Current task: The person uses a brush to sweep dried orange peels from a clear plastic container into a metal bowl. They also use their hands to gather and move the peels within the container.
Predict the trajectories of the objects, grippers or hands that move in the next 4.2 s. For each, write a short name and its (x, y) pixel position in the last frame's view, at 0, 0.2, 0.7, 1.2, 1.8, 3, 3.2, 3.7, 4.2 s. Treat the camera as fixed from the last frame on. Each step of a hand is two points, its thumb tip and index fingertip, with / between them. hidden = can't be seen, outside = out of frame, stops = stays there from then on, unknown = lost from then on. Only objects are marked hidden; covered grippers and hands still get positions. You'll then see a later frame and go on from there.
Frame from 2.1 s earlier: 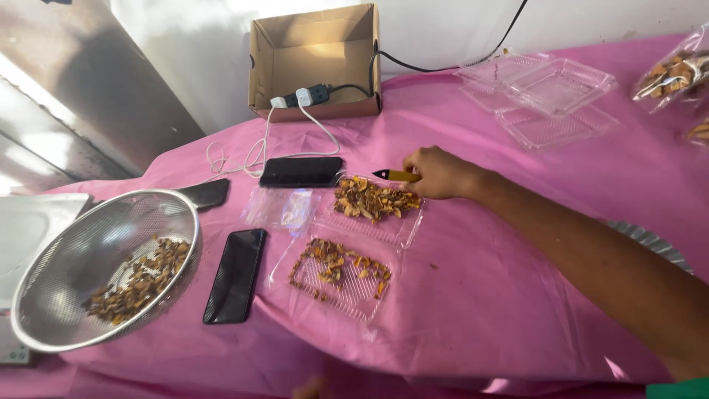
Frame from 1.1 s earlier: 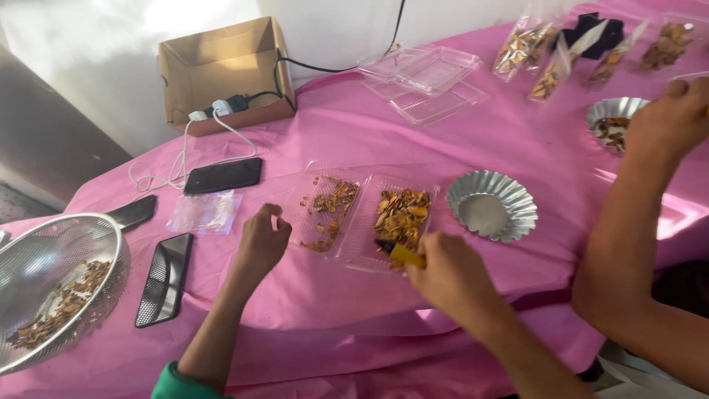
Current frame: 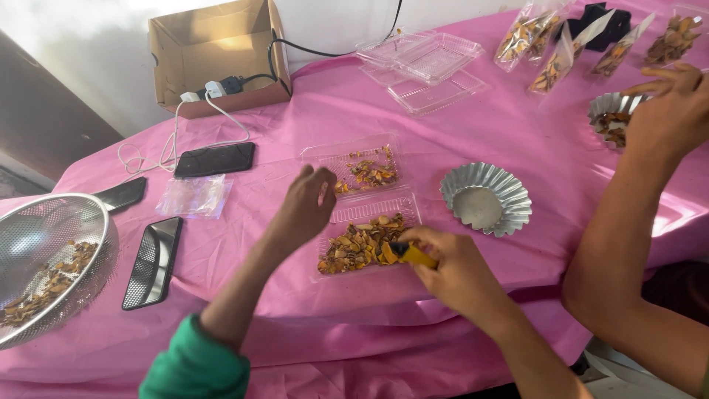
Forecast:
yellow-handled paintbrush: (420, 257) (398, 247) (400, 226) (389, 211) (405, 245) (381, 231) (379, 232) (382, 227) (376, 241)
left hand: (330, 194)/(335, 186) (329, 245)/(336, 237) (367, 245)/(369, 241) (362, 241)/(363, 244) (355, 233)/(354, 252) (354, 241)/(358, 250) (361, 247)/(364, 257) (349, 242)/(355, 253) (352, 250)/(350, 261)
right hand: (416, 266)/(400, 244) (391, 258)/(377, 236) (383, 238)/(377, 233) (361, 223)/(360, 219) (394, 247)/(379, 233) (364, 246)/(356, 235) (362, 247)/(358, 243) (368, 242)/(364, 237) (357, 251)/(362, 255)

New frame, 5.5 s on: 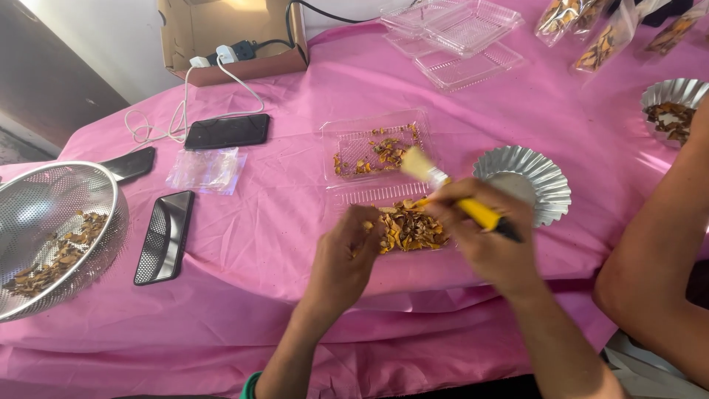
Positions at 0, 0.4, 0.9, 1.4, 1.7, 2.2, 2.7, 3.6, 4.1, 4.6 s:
yellow-handled paintbrush: (460, 197) (559, 166) (438, 206) (427, 206) (428, 205) (450, 250) (470, 250) (431, 220) (471, 270) (444, 226)
bright orange dried peel strip: (423, 203) (515, 184) stops
small brownish dried peel piece: hidden hidden hidden (394, 213) (386, 222) hidden hidden (393, 226) (392, 236) (405, 247)
left hand: (381, 229)/(382, 221) (364, 223)/(363, 233) (380, 218)/(383, 222) (388, 221)/(398, 221) (393, 230)/(400, 232) (381, 216)/(388, 227) (381, 219)/(385, 229) (399, 239)/(404, 240) (386, 232)/(380, 248) (405, 259)/(409, 263)
right hand: (427, 200)/(428, 195) (523, 172)/(531, 173) (408, 219)/(405, 206) (404, 215)/(399, 214) (401, 224)/(398, 220) (449, 258)/(430, 236) (466, 249)/(449, 240) (400, 231)/(399, 222) (476, 264)/(452, 250) (415, 250)/(413, 223)

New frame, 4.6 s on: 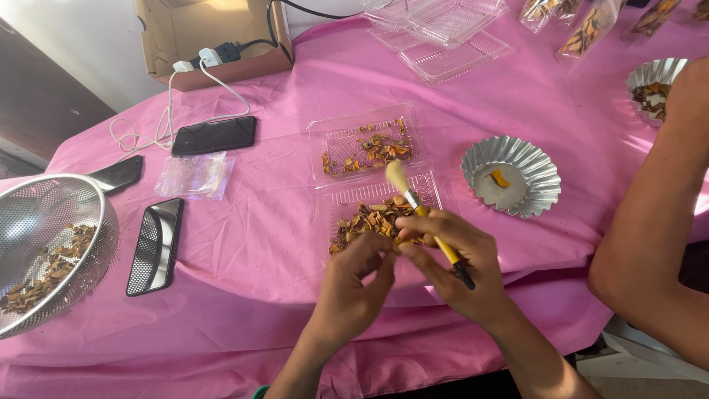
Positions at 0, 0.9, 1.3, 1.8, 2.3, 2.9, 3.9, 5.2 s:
yellow-handled paintbrush: (430, 223) (423, 200) (406, 199) (413, 199) (418, 197) (451, 176) (452, 223) (416, 219)
small brownish dried peel piece: (397, 244) (519, 189) stops
left hand: (394, 257)/(398, 261) (297, 252)/(300, 240) (312, 271)/(313, 258) (359, 256)/(361, 253) (382, 245)/(386, 248) (371, 231)/(361, 240) (374, 228)/(367, 238) (379, 235)/(374, 245)
right hand: (402, 248)/(399, 221) (405, 234)/(387, 227) (392, 242)/(377, 226) (388, 229)/(389, 227) (394, 233)/(391, 231) (429, 185)/(415, 158) (466, 221)/(435, 215) (405, 222)/(394, 204)

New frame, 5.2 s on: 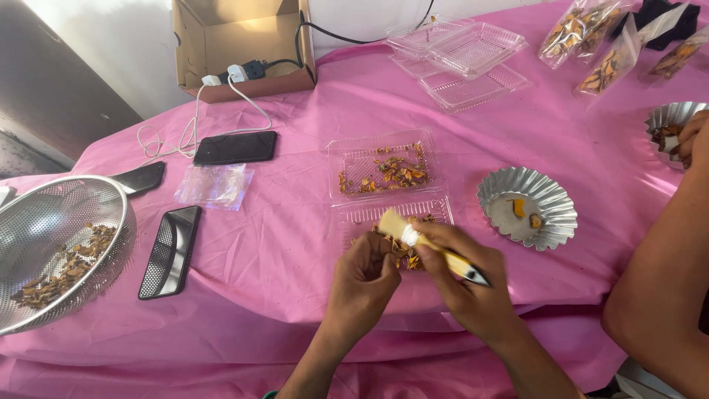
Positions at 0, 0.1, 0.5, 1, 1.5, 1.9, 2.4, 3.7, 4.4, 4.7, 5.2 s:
yellow-handled paintbrush: (433, 246) (467, 257) (486, 286) (431, 256) (557, 196) (421, 225) (432, 227) (475, 266) (472, 246) (448, 254) (444, 266)
dark brown dried peel piece: hidden hidden hidden (400, 264) (529, 205) (543, 225) stops
broad orange dried peel piece: hidden hidden hidden hidden hidden hidden (404, 239) hidden hidden (418, 257) (419, 269)
left hand: (393, 259)/(388, 268) (387, 253)/(379, 266) (387, 256)/(383, 266) (396, 272)/(386, 284) (322, 252)/(325, 251) (323, 266)/(327, 258) (361, 266)/(362, 264) (391, 254)/(386, 261) (402, 269)/(402, 268) (412, 279)/(413, 278) (404, 263)/(403, 278)
right hand: (422, 249)/(412, 230) (468, 264)/(461, 231) (484, 291)/(468, 262) (407, 278)/(404, 262) (526, 210)/(534, 209) (403, 254)/(399, 248) (405, 239)/(409, 238) (479, 280)/(467, 260) (462, 247)/(445, 229) (430, 264)/(422, 257) (442, 281)/(426, 278)

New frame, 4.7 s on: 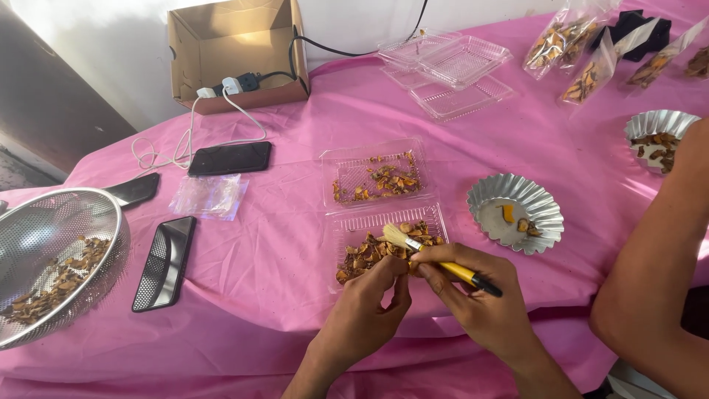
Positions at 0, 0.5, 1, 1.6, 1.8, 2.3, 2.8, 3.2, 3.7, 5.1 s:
yellow-handled paintbrush: (440, 259) (437, 271) (424, 267) (460, 306) (452, 299) (435, 261) (558, 195) (463, 231) (452, 235) (473, 279)
broad orange dried peel piece: (411, 263) (413, 275) (401, 268) (389, 260) (394, 263) (408, 270) (530, 202) (520, 212) stops
tan dried peel piece: hidden hidden hidden hidden hidden hidden hidden hidden (423, 257) (379, 248)
left hand: (406, 285)/(407, 284) (398, 268)/(397, 284) (395, 269)/(391, 283) (382, 265)/(372, 276) (385, 263)/(371, 275) (405, 281)/(402, 293) (332, 250)/(332, 245) (333, 265)/(335, 247) (350, 268)/(355, 264) (380, 254)/(373, 269)
right hand: (423, 269)/(415, 263) (435, 285)/(419, 283) (412, 285)/(407, 278) (463, 310)/(441, 297) (461, 318)/(439, 285) (413, 279)/(410, 261) (530, 200)/(535, 197) (441, 272)/(434, 264) (425, 265)/(425, 265) (493, 300)/(470, 262)

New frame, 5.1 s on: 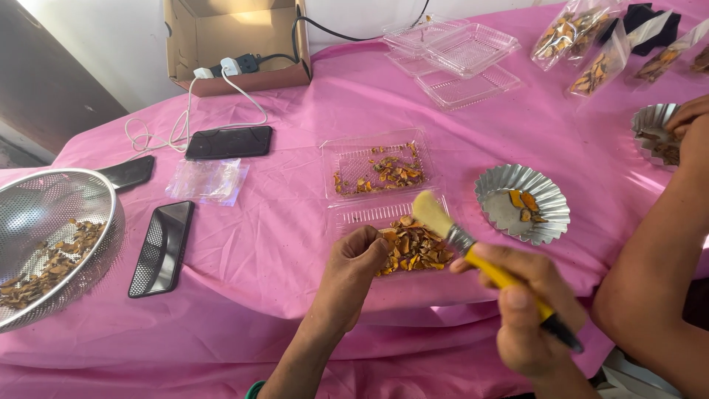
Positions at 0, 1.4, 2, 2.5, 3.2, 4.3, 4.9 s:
yellow-handled paintbrush: (491, 267) (428, 244) (491, 266) (451, 311) (453, 246) (423, 220) (436, 223)
tan dried peel piece: (387, 236) (400, 250) (402, 247) (390, 238) (423, 260) (512, 207) (512, 207)
left hand: (387, 242)/(381, 257) (391, 251)/(394, 263) (397, 258)/(393, 266) (385, 241)/(389, 255) (417, 270)/(418, 278) (328, 251)/(335, 246) (365, 259)/(373, 254)
right hand: (512, 289)/(486, 250) (407, 261)/(404, 251) (507, 282)/(491, 243) (451, 316)/(432, 305) (425, 266)/(430, 258) (402, 251)/(405, 245) (410, 240)/(414, 244)

